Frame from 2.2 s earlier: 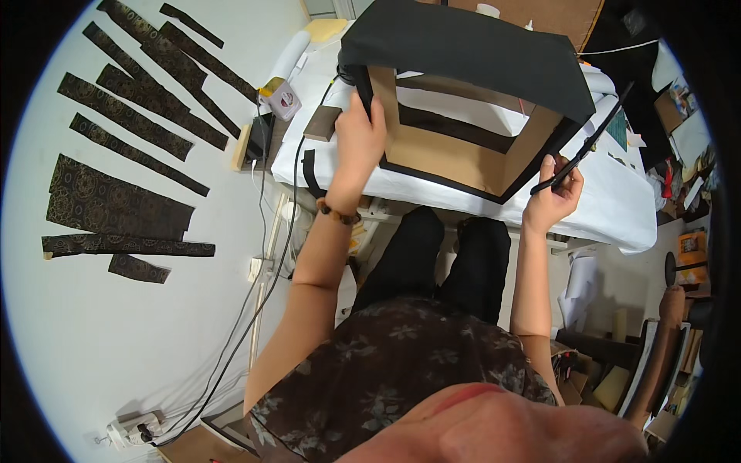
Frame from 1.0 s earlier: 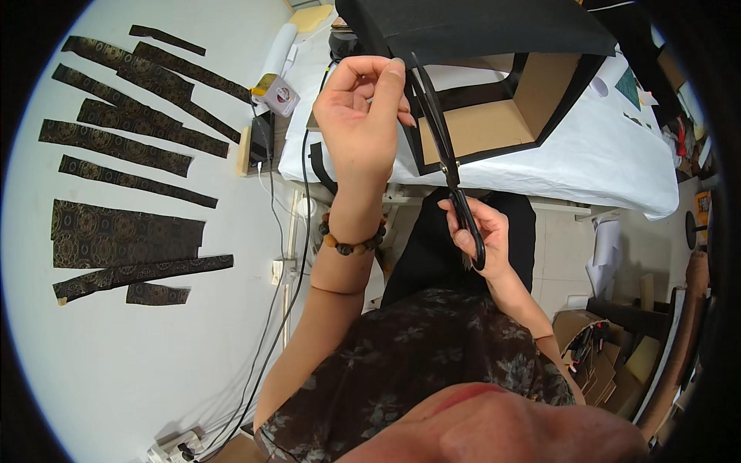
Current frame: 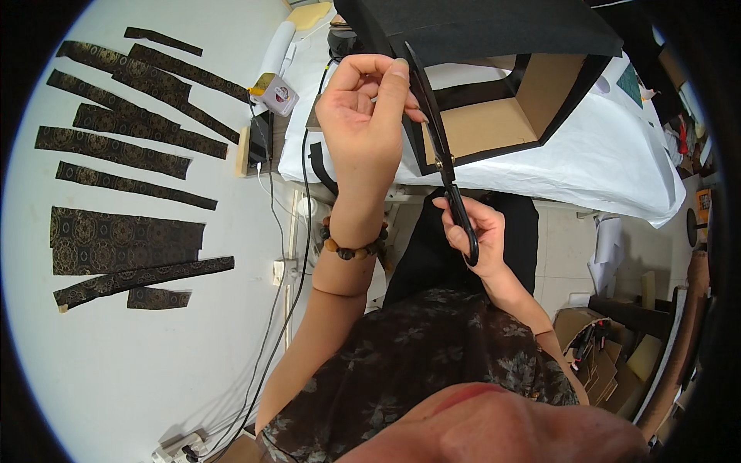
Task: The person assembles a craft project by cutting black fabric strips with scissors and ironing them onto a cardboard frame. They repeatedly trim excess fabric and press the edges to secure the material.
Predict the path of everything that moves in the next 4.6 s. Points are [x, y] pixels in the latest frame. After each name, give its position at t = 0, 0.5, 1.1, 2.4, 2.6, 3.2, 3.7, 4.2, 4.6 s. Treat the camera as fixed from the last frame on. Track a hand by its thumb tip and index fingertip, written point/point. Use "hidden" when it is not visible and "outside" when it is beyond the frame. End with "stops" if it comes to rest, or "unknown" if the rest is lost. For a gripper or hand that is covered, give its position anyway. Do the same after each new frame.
large black scissors: [445, 160] [443, 161] [441, 163] [511, 168] [526, 149] [507, 134] stops
right hand: [444, 229]/[438, 201] [442, 229]/[437, 201] [440, 230]/[435, 203] [556, 233]/[517, 203] [572, 212]/[533, 185] [569, 184]/[524, 171] [574, 157]/[526, 172] [575, 152]/[532, 178] [576, 156]/[533, 178]

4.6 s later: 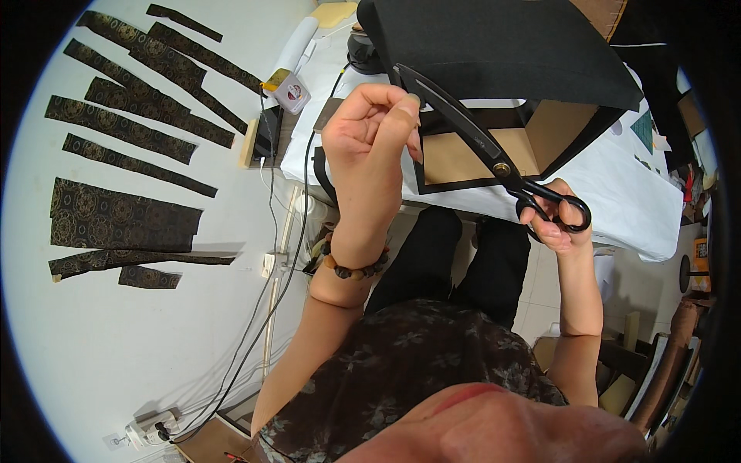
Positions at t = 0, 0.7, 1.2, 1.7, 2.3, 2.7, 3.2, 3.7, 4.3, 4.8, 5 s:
black fabric-covered cardboard frame: [501, 93] [498, 93] [498, 93] [498, 93] [500, 94] [492, 93] [487, 86] [477, 77] [424, 64] [419, 73] [424, 81]
large black scissors: [502, 169] [551, 214] [539, 230] [541, 230] [538, 228] [601, 217] [597, 179] [606, 146] stops
black and copper cordless iron: [362, 49] [362, 49] [362, 49] [362, 49] [362, 49] [362, 49] [362, 49] [362, 49] [362, 49] outside hidden
small black fabric scrap: [413, 94] [345, 173] [320, 157] hidden hidden hidden hidden hidden hidden hidden hidden
left hand: [404, 101]/[415, 102] [337, 178]/[344, 185] [324, 157]/[323, 170] [314, 135]/[310, 132] [417, 58]/[428, 41] [470, 34]/[463, 14] [504, 51]/[508, 19] [547, 44]/[554, 27] [459, 21]/outside [471, 9]/outside outside
right hand: [571, 202]/[526, 217] [580, 276]/[536, 246] [564, 288]/[524, 259] [559, 293]/[521, 260] [554, 294]/[519, 259] [584, 254]/[574, 229] [591, 198]/[597, 199] [607, 33]/[591, 28] outside outside outside

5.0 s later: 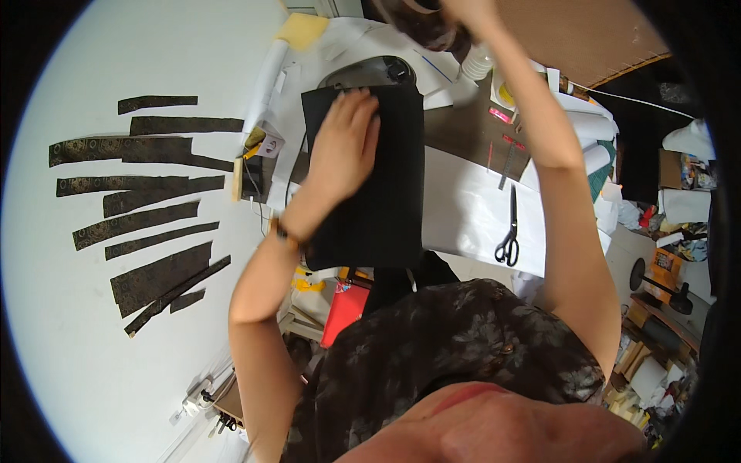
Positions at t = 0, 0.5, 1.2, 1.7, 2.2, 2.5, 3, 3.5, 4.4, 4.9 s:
black fabric-covered cardboard frame: [368, 179] [368, 184] [369, 186] [371, 188] [367, 180] [364, 179] [363, 186] [360, 181] [352, 171] [366, 177]
black and copper cordless iron: [423, 21] [433, 78] [457, 102] [436, 93] [480, 144] [449, 164] [459, 208] [452, 207] [503, 193] [476, 188]
left hand: [377, 124]/[376, 101] [381, 89]/[371, 93] [387, 89]/[371, 92] [389, 91]/[378, 93] [381, 149]/[377, 112] [394, 190]/[379, 143] [399, 213]/[396, 168] [400, 208]/[397, 163] [293, 130]/[286, 129] [337, 132]/[334, 112]
right hand: outside [451, 34]/[453, 31] [489, 72]/[489, 82] [463, 56]/[471, 70] [512, 118]/[507, 118] [480, 118]/[475, 119] [499, 177]/[489, 164] [483, 174]/[472, 171] [528, 181]/[526, 180] [493, 172]/[493, 173]

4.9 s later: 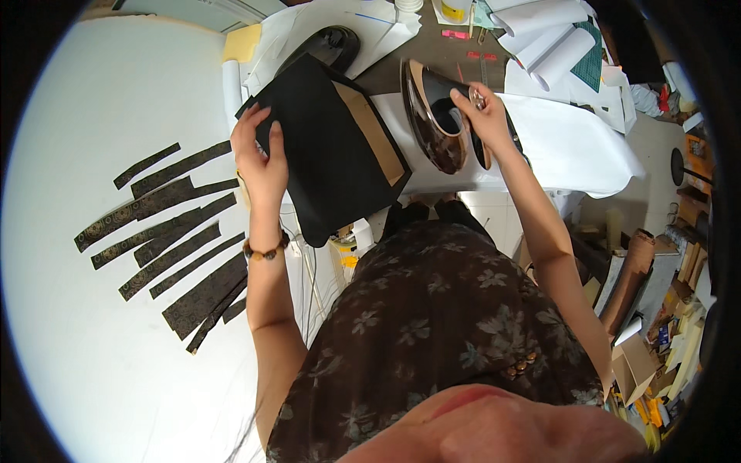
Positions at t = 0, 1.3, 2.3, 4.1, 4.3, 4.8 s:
black fabric-covered cardboard frame: [326, 148] [331, 146] [330, 139] [349, 106] [359, 133] [368, 149]
black and copper cordless iron: [440, 116] [467, 139] [292, 40] [303, 100] hidden hidden
left hand: [273, 125]/[263, 112] [209, 105]/[207, 98] [302, 55]/[294, 50] [301, 158]/[296, 155] [338, 178]/[339, 171] [355, 182]/[337, 173]
right hand: [452, 92]/[458, 93] [490, 112]/[488, 123] [288, 40]/[283, 27] [442, 97]/[444, 95] [442, 104]/[446, 97] [435, 119]/[449, 109]

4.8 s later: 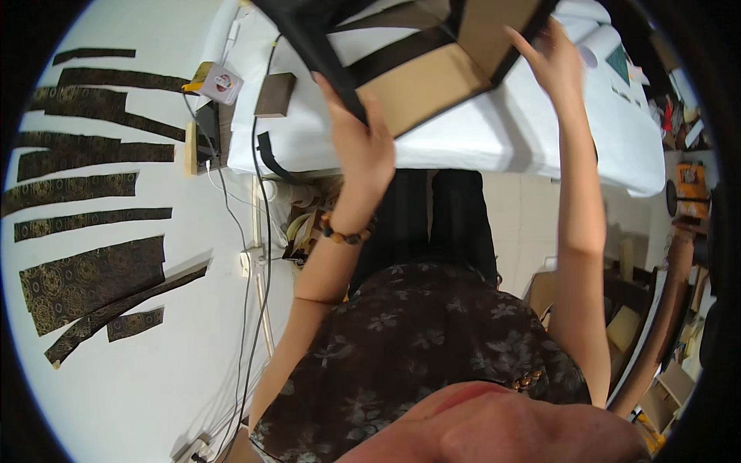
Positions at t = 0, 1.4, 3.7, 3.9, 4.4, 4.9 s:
black fabric-covered cardboard frame: [411, 41] [384, 118] [367, 87] [402, 66] [360, 37] [347, 49]
black and copper cordless iron: hidden [459, 193] [435, 113] [506, 122] [579, 194] [570, 176]
left hand: [375, 96]/[343, 84] [297, 87]/[283, 69] outside [353, 99]/[335, 48] [493, 88]/[485, 82] [485, 85]/[478, 84]
right hand: [511, 29]/[525, 27] [476, 150]/[489, 118] [409, 100]/[421, 75] [497, 86]/[512, 73] [573, 170]/[585, 156] [560, 153]/[572, 139]

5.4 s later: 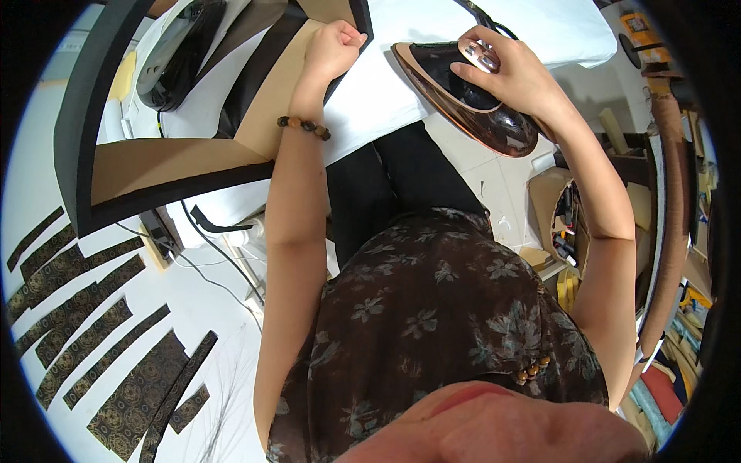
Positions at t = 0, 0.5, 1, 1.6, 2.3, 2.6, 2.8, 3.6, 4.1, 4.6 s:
black fabric-covered cardboard frame: [211, 98] [208, 98] [207, 101] [211, 97] [215, 89] [218, 81] [217, 86] [227, 85] [220, 88] [215, 88]
black and copper cordless iron: [467, 96] [466, 93] [462, 94] [461, 96] [431, 98] [431, 100] [428, 99] [404, 87] [405, 84] [438, 96]
left hand: [364, 37]/[354, 41] [358, 40]/[352, 41] [356, 43]/[349, 44] [356, 38]/[345, 40] [357, 32]/[347, 31] [345, 44]/[345, 44] [351, 48]/[344, 53] [340, 43]/[339, 40] [332, 56]/[331, 55] [339, 53]/[335, 54]
right hand: [456, 66]/[467, 45] [454, 59]/[465, 39] [451, 60]/[461, 41] [445, 60]/[455, 37] [402, 46]/[425, 36] [394, 44]/[420, 35] [390, 42]/[418, 32] [358, 35]/[391, 30] [354, 35]/[386, 28] [406, 54]/[422, 28]

